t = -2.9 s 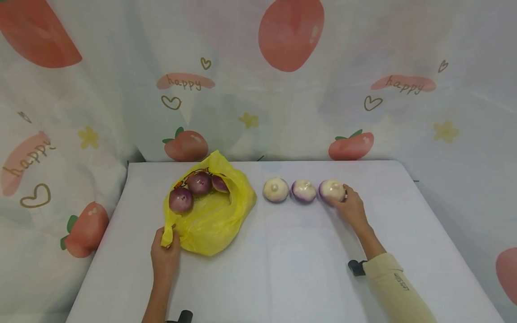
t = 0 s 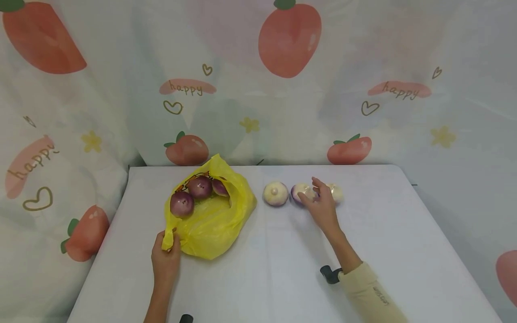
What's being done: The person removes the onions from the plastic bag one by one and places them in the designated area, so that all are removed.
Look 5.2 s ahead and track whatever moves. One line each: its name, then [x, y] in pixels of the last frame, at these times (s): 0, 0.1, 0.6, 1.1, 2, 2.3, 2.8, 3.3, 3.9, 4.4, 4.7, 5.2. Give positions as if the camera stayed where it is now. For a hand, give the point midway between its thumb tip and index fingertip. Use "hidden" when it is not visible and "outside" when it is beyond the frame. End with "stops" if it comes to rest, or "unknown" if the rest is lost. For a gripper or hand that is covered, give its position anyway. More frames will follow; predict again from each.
right hand: [314, 186] [310, 187] [291, 186] [274, 188] [247, 191] [240, 193] [224, 195] [219, 197] [225, 201] [225, 199] [224, 199] [231, 204]

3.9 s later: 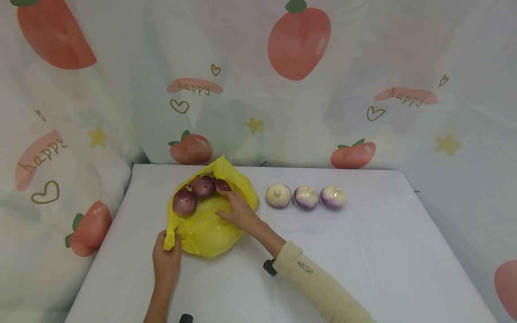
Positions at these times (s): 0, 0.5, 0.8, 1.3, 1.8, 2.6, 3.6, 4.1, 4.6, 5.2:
yellow plastic bag: [212, 217] [212, 216] [212, 216] [212, 217] [212, 218] [215, 218] [208, 221] stops
purple and white onion: hidden hidden hidden hidden hidden hidden [236, 203] [228, 205] stops
left hand: [187, 233] [187, 233] [186, 233] [186, 233] [188, 232] [192, 232] [172, 234] [167, 235] [163, 237] [169, 235]
right hand: [228, 201] [229, 199] [228, 199] [234, 204] [245, 201] [259, 205] [245, 207] [236, 209] [235, 205] [234, 203]

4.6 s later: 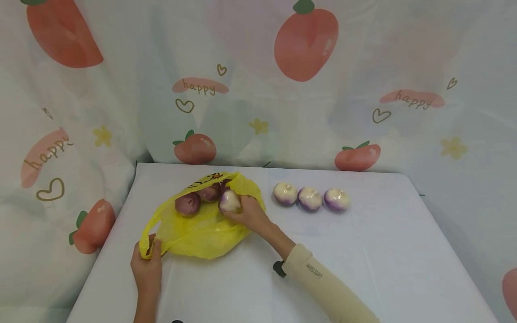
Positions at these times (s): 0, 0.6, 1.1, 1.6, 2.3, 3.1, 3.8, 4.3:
purple and white onion: [230, 203] [229, 206] [230, 211] [242, 213] [271, 213] [305, 203] [344, 189] [364, 192]
left hand: [167, 237] [173, 235] [174, 234] [175, 234] [177, 233] stops
right hand: [239, 206] [238, 203] [241, 208] [256, 213] [285, 215] [320, 207] [359, 193] [379, 194]

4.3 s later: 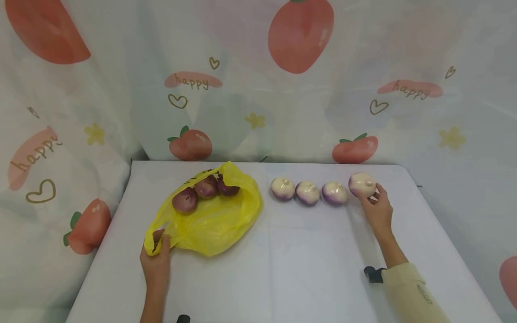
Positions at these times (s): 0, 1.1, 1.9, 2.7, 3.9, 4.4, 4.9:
purple and white onion: [362, 186] [360, 195] stops
left hand: [177, 232] [176, 234] [177, 233] [185, 235] stops
right hand: [377, 188] [375, 194] [377, 187] [349, 173] [266, 185] [252, 188] [240, 192]

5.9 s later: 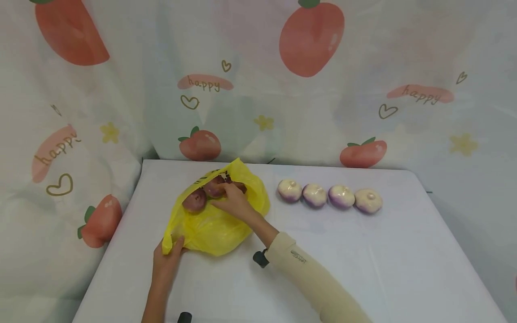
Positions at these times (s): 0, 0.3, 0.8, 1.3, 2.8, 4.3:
purple and white onion: [194, 200] [194, 200] [193, 201] [194, 202] [209, 210] [242, 205]
right hand: [225, 194] [213, 198] [202, 199] [201, 200] [213, 206] [249, 205]

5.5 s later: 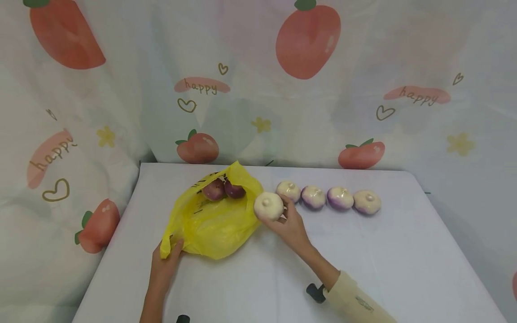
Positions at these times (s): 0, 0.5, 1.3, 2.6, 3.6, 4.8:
purple and white onion: [268, 207] [280, 208] [287, 217] [286, 222] stops
right hand: [279, 206] [293, 208] [298, 215] [302, 219] [280, 196] [235, 199]

